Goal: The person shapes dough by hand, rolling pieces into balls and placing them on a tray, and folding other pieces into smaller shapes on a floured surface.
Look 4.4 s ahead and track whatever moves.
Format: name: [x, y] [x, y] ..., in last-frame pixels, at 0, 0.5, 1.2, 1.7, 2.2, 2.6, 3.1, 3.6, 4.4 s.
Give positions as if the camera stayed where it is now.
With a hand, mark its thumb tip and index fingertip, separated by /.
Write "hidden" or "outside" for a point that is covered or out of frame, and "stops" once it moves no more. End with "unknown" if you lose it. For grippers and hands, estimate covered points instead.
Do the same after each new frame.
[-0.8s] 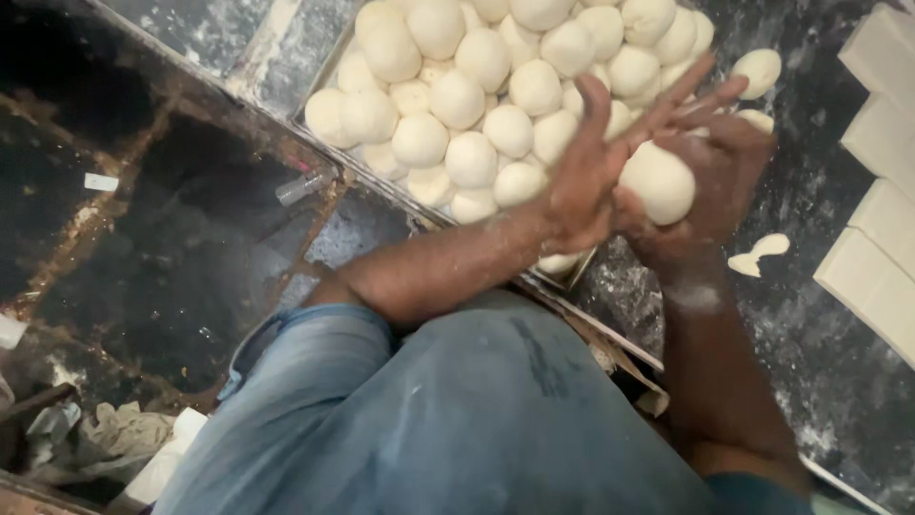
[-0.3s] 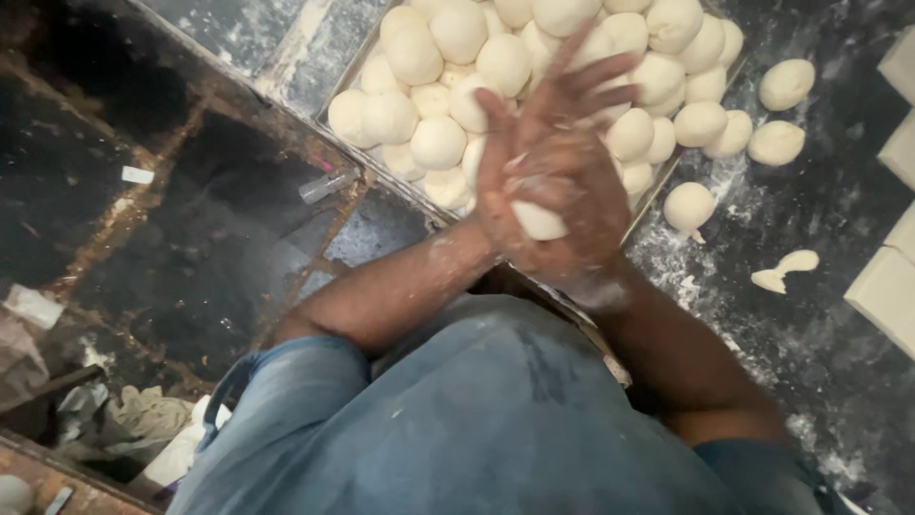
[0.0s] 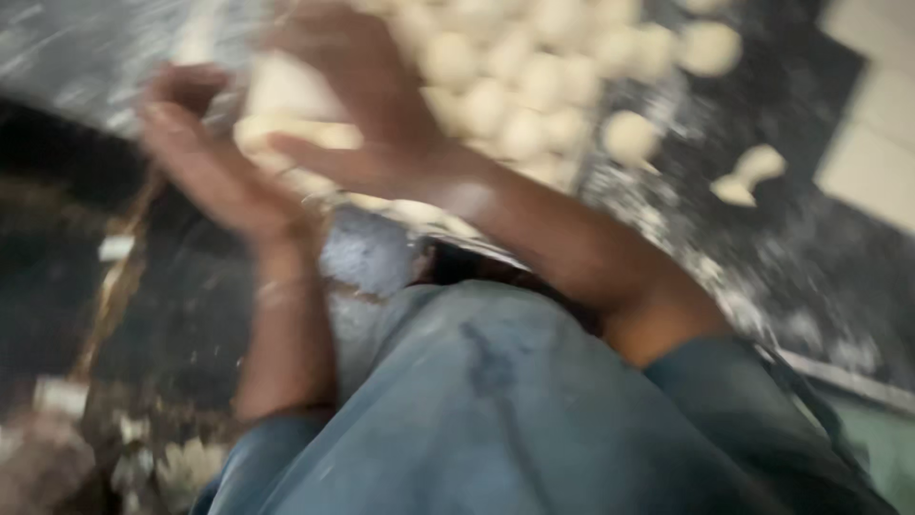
round dough ball: [295, 90] [268, 123] hidden hidden hidden hidden hidden hidden hidden
portion of white dough: [862, 169] [862, 169] [698, 125] [740, 189] hidden hidden hidden [721, 161] [787, 168]
left hand: [193, 118]/[216, 75] [310, 123]/[291, 91] [705, 162]/[690, 129] [726, 189]/[724, 167] [750, 183]/[748, 160] [757, 170]/[751, 148] [777, 149]/[767, 128] [757, 150]/[740, 134] [780, 135]/[770, 139]
right hand: [292, 146]/[295, 72] [656, 121]/[661, 108] outside outside outside outside outside [866, 253]/[878, 237] [734, 184]/[760, 153]

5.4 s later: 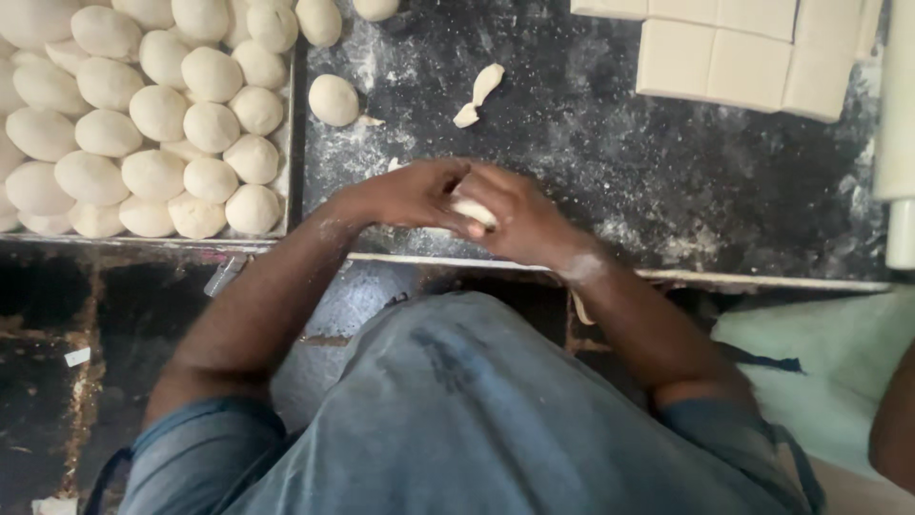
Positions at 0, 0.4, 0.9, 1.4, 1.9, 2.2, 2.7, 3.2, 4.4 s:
portion of white dough: [473, 213] [448, 263] [423, 130] [509, 118] [549, 106] [554, 93] [519, 84] [487, 239] [449, 124]
small dough scrap: hidden [517, 245] [560, 75] stops
left hand: [475, 225]/[483, 191] [489, 252]/[487, 259] [394, 86]/[383, 63] [532, 97]/[511, 59] [498, 59]/outside [458, 10]/outside [493, 30]/[545, 30] [525, 233]/[526, 238] [371, 76]/[472, 20]
right hand: [455, 229]/[454, 190] [504, 245]/[496, 233] [565, 116]/[565, 105] [525, 111]/[550, 84] [481, 134]/[545, 77] [479, 156]/[530, 75] [503, 128]/[548, 65] [537, 214]/[517, 211] [399, 154]/[423, 74]

